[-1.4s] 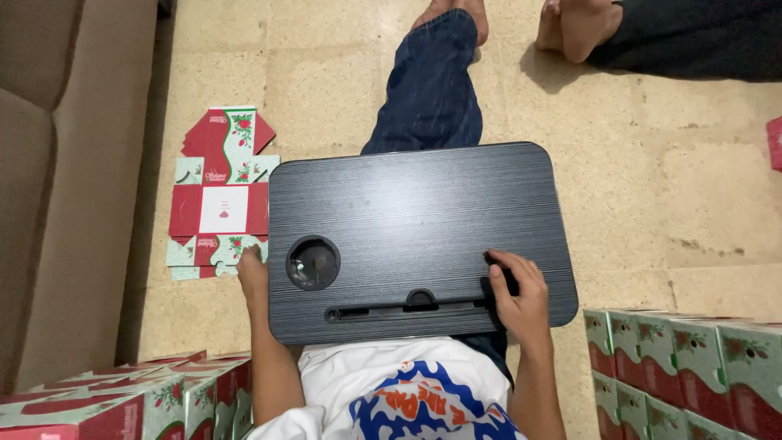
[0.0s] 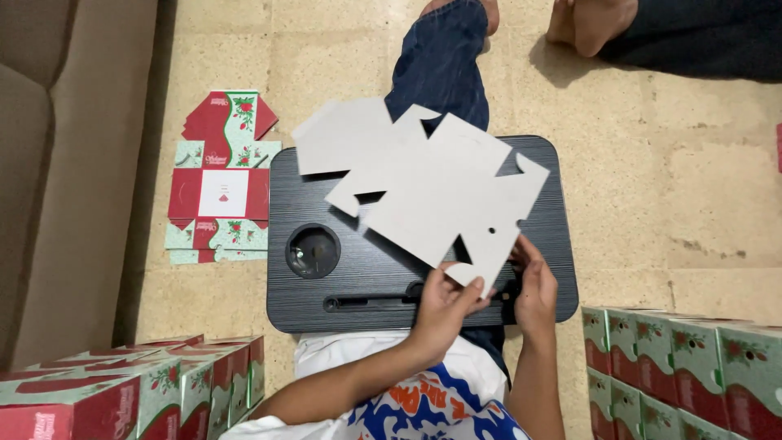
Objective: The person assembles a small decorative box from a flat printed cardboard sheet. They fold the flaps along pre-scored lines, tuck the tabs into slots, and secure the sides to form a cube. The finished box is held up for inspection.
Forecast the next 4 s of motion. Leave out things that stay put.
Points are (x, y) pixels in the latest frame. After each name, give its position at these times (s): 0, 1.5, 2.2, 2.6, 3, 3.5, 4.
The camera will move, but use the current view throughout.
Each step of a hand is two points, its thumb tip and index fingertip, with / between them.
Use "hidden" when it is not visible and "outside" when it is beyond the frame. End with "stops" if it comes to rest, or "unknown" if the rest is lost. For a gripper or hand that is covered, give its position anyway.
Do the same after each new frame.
red and green printed cardboard box blank: (428, 189) (408, 204) (405, 203) (405, 201) (406, 202) (409, 203) (449, 202)
left hand: (479, 283)/(469, 265) (481, 188)/(477, 159) (481, 185)/(477, 158) (479, 186)/(476, 157) (480, 188)/(476, 157) (481, 182)/(483, 148) (440, 218)/(432, 183)
right hand: (536, 260)/(520, 236) (501, 171)/(500, 164) (496, 167)/(504, 151) (500, 201)/(510, 185) (501, 232)/(513, 216) (443, 260)/(476, 200) (588, 224)/(560, 192)

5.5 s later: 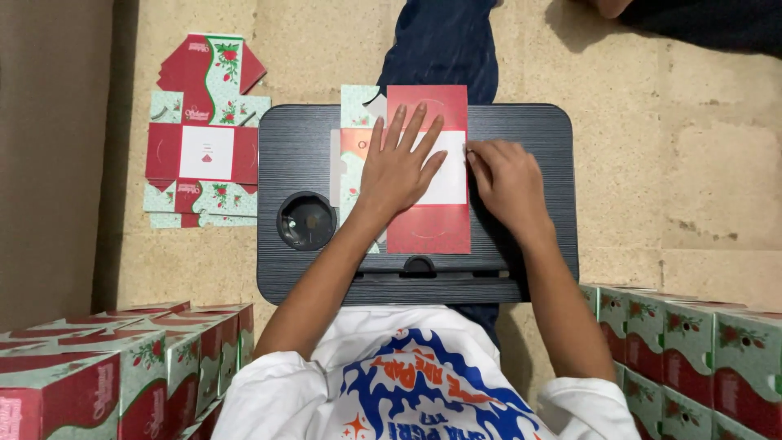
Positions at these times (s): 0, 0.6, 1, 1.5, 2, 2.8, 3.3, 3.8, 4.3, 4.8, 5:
red and green printed cardboard box blank: (409, 169) (410, 169) (411, 170) (410, 169) (408, 169) (408, 168) (410, 169) (422, 176) (418, 176) (422, 176) (431, 174)
left hand: (446, 153)/(442, 118) (444, 151)/(443, 118) (447, 153)/(454, 129) (446, 152)/(454, 130) (444, 153)/(453, 131) (447, 155)/(455, 130) (447, 155)/(456, 130) (432, 132)/(436, 108) (373, 130)/(366, 111) (383, 162)/(372, 133) (366, 157)/(362, 128)
right hand: (471, 158)/(467, 149) (471, 129)/(482, 116) (470, 129)/(481, 118) (466, 152)/(477, 145) (463, 200)/(475, 195) unknown

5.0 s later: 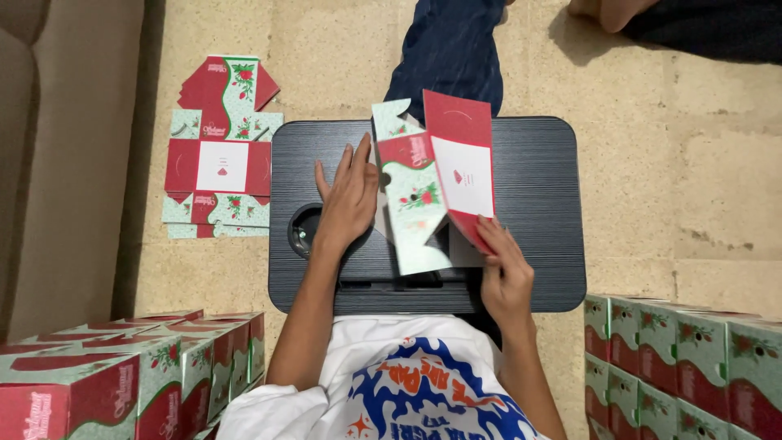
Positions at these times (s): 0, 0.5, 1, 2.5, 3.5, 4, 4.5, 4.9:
red and green printed cardboard box blank: (437, 183) (482, 185) (404, 186) stops
left hand: (374, 167)/(371, 140) (431, 209)/(418, 172) (440, 309)/(429, 289) (471, 175)/(460, 139) (468, 176)/(458, 139) (469, 175)/(458, 140) (468, 177)/(458, 141) (418, 163)/(390, 133)
right hand: (491, 257)/(478, 226) (484, 267)/(507, 237) (417, 265)/(412, 234) (485, 141)/(491, 134) (483, 195)/(494, 191) (483, 208)/(494, 205) (486, 222)/(496, 219) (449, 266)/(467, 226)

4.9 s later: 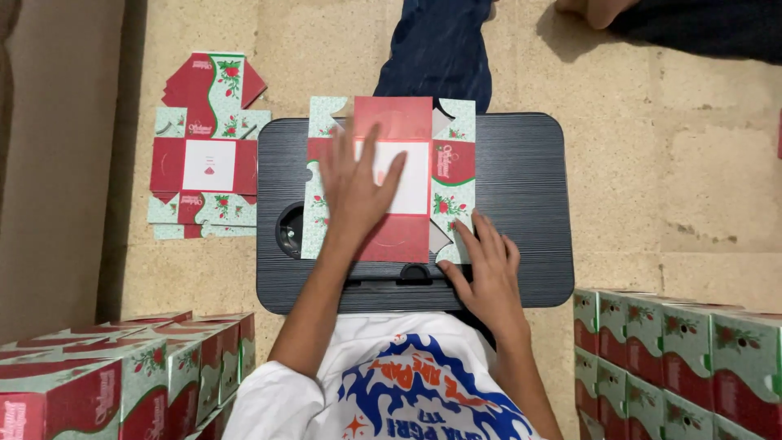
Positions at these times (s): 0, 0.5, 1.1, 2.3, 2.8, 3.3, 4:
red and green printed cardboard box blank: (391, 178) (381, 173) (382, 172) (497, 220) (408, 203) (391, 185) (401, 170)
left hand: (407, 159)/(379, 130) (342, 185)/(313, 163) (253, 165)/(255, 151) (475, 232)/(466, 196) (401, 223)/(373, 185) (345, 181)/(306, 156) (476, 215)/(487, 190)
right hand: (440, 263)/(457, 223) (427, 265)/(442, 221) (422, 267)/(436, 220) (517, 278)/(557, 241) (509, 267)/(527, 233) (502, 242)/(490, 217) (508, 194)/(529, 197)

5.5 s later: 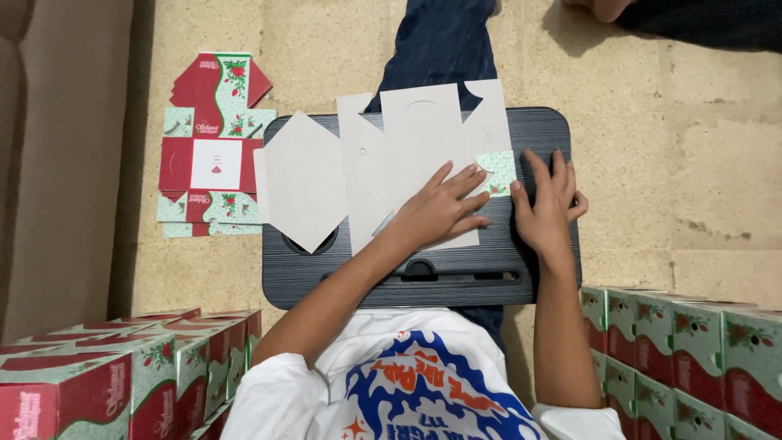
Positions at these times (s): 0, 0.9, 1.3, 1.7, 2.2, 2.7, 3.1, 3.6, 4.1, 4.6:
left hand: (492, 223)/(494, 197) (483, 213)/(480, 200) (468, 197)/(479, 190) (479, 228)/(487, 217) (473, 180)/(478, 170) (489, 158)/(492, 140) (488, 161)/(489, 143) (481, 153)/(501, 127) (483, 157)/(481, 140) (484, 159)/(488, 128)
right hand: (514, 184)/(528, 155) (516, 183)/(526, 159) (555, 187)/(512, 204) (526, 134)/(540, 114) (517, 140)/(520, 126) (523, 161)/(505, 150) (492, 161)/(491, 138) (485, 163)/(488, 136) (531, 156)/(521, 134) (489, 170)/(497, 142)

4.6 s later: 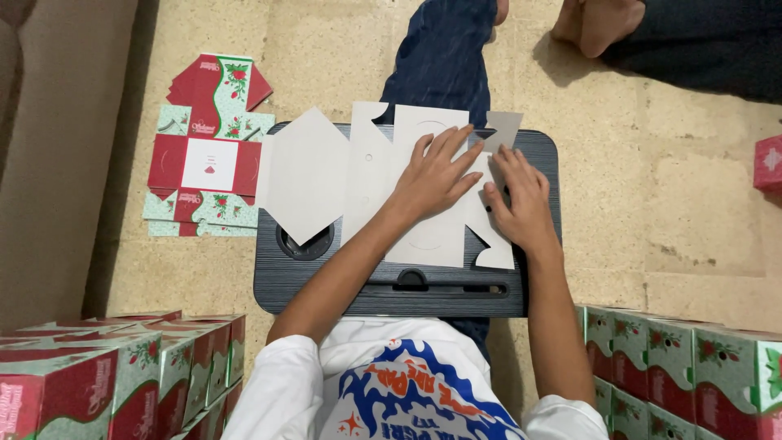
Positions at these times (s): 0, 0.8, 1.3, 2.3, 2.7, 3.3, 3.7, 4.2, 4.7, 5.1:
red and green printed cardboard box blank: (397, 185) (408, 186) (412, 181) (415, 173) (414, 175) (413, 178) (415, 172) stops
left hand: (479, 173)/(483, 145) (445, 287)/(457, 236) (452, 264)/(453, 237) (455, 247)/(456, 239) (450, 249)/(454, 243) (443, 180)/(448, 173) (445, 189)/(448, 172) stops
right hand: (484, 183)/(491, 158) (468, 207)/(489, 159) (479, 199)/(495, 163) (484, 195)/(496, 163) (484, 194)/(495, 164) (485, 198)/(492, 168) (493, 196)/(487, 179) (419, 233)/(417, 217) (420, 233)/(414, 220) (424, 229)/(418, 220)

